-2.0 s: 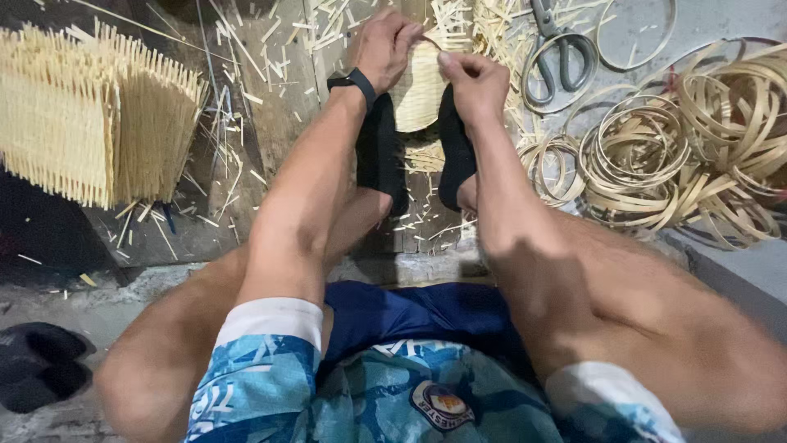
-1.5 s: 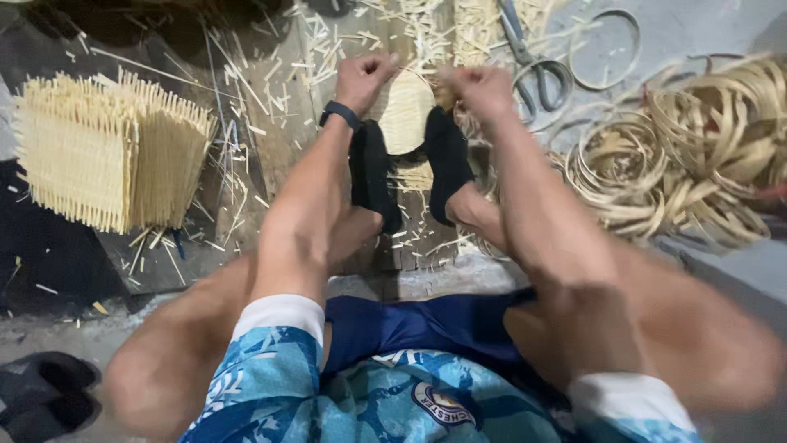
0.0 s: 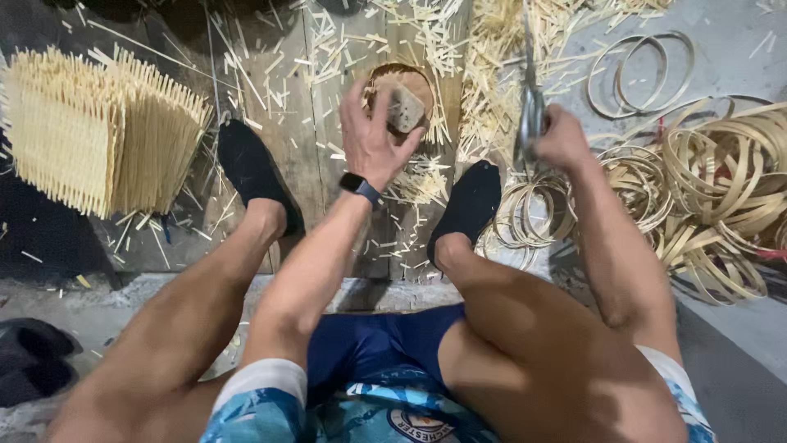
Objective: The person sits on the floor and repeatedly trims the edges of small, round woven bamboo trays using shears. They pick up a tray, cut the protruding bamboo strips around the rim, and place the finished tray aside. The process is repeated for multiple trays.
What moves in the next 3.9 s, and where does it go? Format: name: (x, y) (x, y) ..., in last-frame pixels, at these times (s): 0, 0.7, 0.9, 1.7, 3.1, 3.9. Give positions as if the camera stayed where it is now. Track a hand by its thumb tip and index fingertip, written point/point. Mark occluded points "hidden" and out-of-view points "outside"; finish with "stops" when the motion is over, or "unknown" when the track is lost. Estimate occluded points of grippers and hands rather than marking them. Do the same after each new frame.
large metal shears: (531, 105) (492, 108) (479, 98) (477, 98) (479, 101) (487, 99)
round wooden mold with block handle: (403, 103) (421, 110) (425, 111) (412, 107) (408, 112) (409, 114)
small round woven bamboo tray: (401, 74) (417, 79) (422, 77) (408, 76) (406, 107) (405, 112)
left hand: (413, 132)/(387, 83) (427, 140)/(411, 89) (425, 139)/(418, 86) (414, 136)/(402, 90) (406, 148)/(422, 109) (397, 143)/(409, 94)
right hand: (525, 144)/(536, 128) (510, 126)/(521, 113) (508, 116)/(520, 100) (487, 123)/(515, 107) (495, 125)/(521, 108) (491, 116)/(519, 103)

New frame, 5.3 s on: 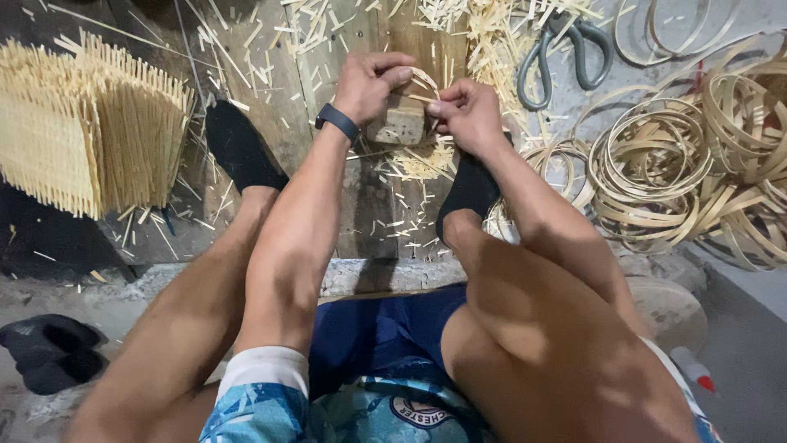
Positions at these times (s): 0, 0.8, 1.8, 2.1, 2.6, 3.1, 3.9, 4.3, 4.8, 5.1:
round wooden mold with block handle: (401, 117) (400, 108) (391, 104) (392, 118) (406, 123) (429, 120) (409, 90) (392, 94) (385, 95) (385, 95)
small round woven bamboo tray: (411, 89) (402, 108) (394, 102) (393, 109) (402, 85) (373, 111) outside hidden hidden hidden
woven bamboo mat: (44, 133) (44, 133) (44, 133) (44, 133) (44, 133) (44, 133) (44, 133) (44, 133) (75, 132) (79, 125)
left hand: (408, 74)/(410, 63) (368, 126)/(378, 123) (381, 136)/(375, 120) (365, 129)/(359, 103) (377, 86)/(383, 74) (348, 62)/(349, 66) (382, 77)/(386, 75) (174, 46)/(103, 15) (73, 141)/(67, 146) (154, 121)/(150, 121)
right hand: (435, 106)/(442, 103) (441, 113)/(444, 113) (423, 128)/(428, 129) (436, 124)/(438, 116) (397, 125)/(419, 110) (462, 101)/(444, 99) (461, 81)/(432, 85) (437, 99)/(435, 109) (448, 106)/(442, 117) (451, 104)/(445, 115)

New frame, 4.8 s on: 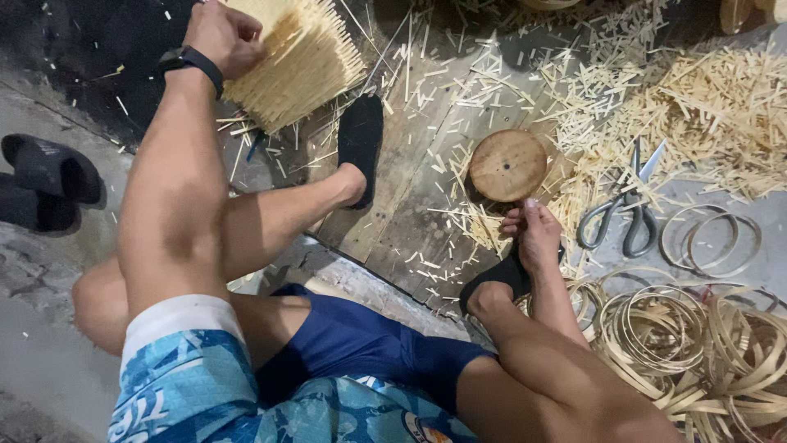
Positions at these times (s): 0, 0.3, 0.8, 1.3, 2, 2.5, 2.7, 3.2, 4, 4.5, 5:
woven bamboo mat: (280, 43) (303, 43) (297, 54) (431, 73) (517, 165) (533, 163) (536, 163) (537, 173) stops
thin bamboo ring: (723, 244) (723, 244) (723, 244) (723, 244) (723, 244) (723, 244) (723, 244) (751, 247) (631, 352) (590, 229) (555, 224)
left hand: (254, 46)/(245, 46) (326, 74)/(322, 72) (259, 77)/(254, 79) (349, 48)/(347, 56) (463, 164)/(459, 150) (472, 197)/(470, 196) (467, 196)/(464, 193) (488, 243)/(481, 239) (604, 143)/(562, 204) (539, 117)/(546, 140) (537, 134)/(512, 151)
right hand: (530, 201)/(517, 206) (530, 201)/(520, 206) (528, 199)/(519, 205) (565, 187)/(547, 183) (527, 190)/(538, 192) (525, 187)/(538, 185) (540, 186)/(552, 182) (701, 257)/(701, 256) (573, 230)/(589, 220) (602, 173)/(599, 164) (610, 172)/(589, 196)

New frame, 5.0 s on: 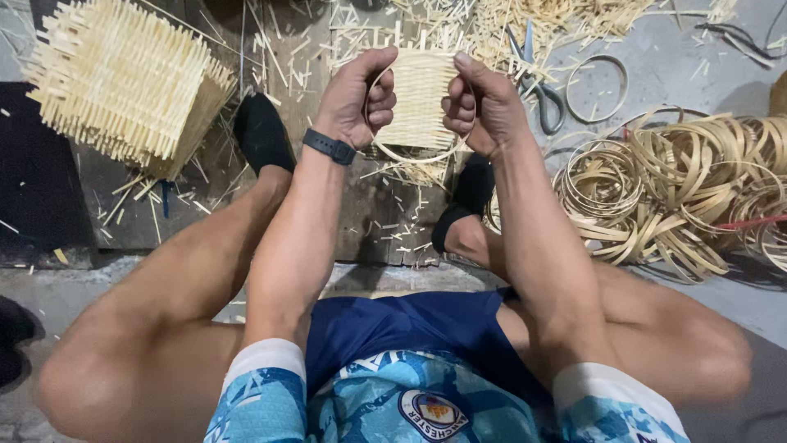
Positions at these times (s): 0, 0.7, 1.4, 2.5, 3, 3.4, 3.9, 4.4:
woven bamboo mat: (416, 98) (416, 98) (409, 110) (413, 121) (431, 119) (428, 120) (428, 120) (424, 125)
thin bamboo ring: (419, 108) (408, 97) (410, 108) (414, 120) (431, 114) stops
left hand: (391, 51)/(378, 78) (365, 81)/(361, 83) (373, 103)/(365, 99) (376, 102)/(368, 98) (420, 80)/(418, 80) unknown
right hand: (467, 55)/(463, 87) (449, 91)/(454, 90) (447, 105)/(454, 100) (446, 108)/(455, 107) (413, 147)/(410, 166) (415, 148)/(413, 164) (413, 145)/(411, 151) (450, 97)/(454, 111)

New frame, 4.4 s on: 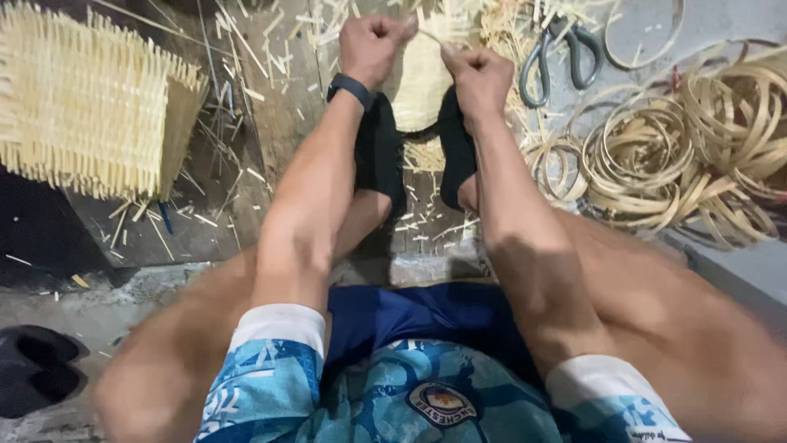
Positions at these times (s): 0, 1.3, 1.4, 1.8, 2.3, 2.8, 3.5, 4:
large metal shears: (557, 39) (557, 39) (557, 39) (557, 39) outside (588, 52) outside (629, 36)
round wooden mold with block handle: hidden hidden hidden (415, 72) (422, 71) (399, 35) (393, 37) (393, 37)
woven bamboo mat: (421, 81) (398, 51) (422, 27) (420, 67) (421, 60) (397, 29) (392, 41) (392, 41)
thin bamboo ring: (421, 81) (398, 54) hidden hidden hidden hidden hidden hidden
left hand: (411, 18)/(396, 38) (395, 40)/(389, 4) (401, 43)/(399, 19) (414, 101)/(400, 83) (440, 92)/(430, 31) (416, 56)/outside (430, 148)/(431, 117) (519, 70)/(509, 41)

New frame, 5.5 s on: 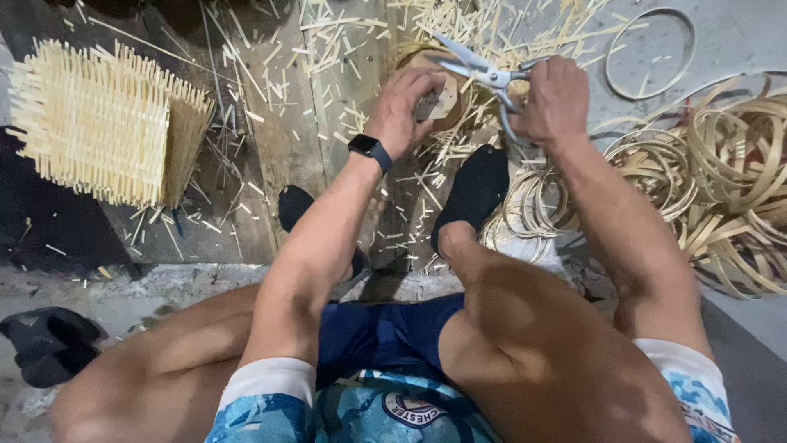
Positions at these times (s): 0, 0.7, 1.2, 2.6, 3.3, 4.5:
large metal shears: (497, 79) (514, 72) (507, 76) (487, 79) (502, 76) (564, 63)
round wooden mold with block handle: (435, 91) (428, 83) (422, 86) (428, 100) (417, 93) (429, 133)
woven bamboo mat: (433, 86) (424, 78) (422, 78) (423, 95) (414, 90) (435, 100)
left hand: (427, 120)/(439, 80) (437, 117)/(432, 70) (441, 106)/(409, 67) (439, 125)/(436, 81) (430, 124)/(427, 82) (431, 86)/(430, 72)
right hand: (521, 105)/(546, 87) (536, 90)/(560, 77) (528, 93)/(546, 78) (514, 99)/(539, 82) (528, 89)/(543, 79) (459, 108)/(460, 102)

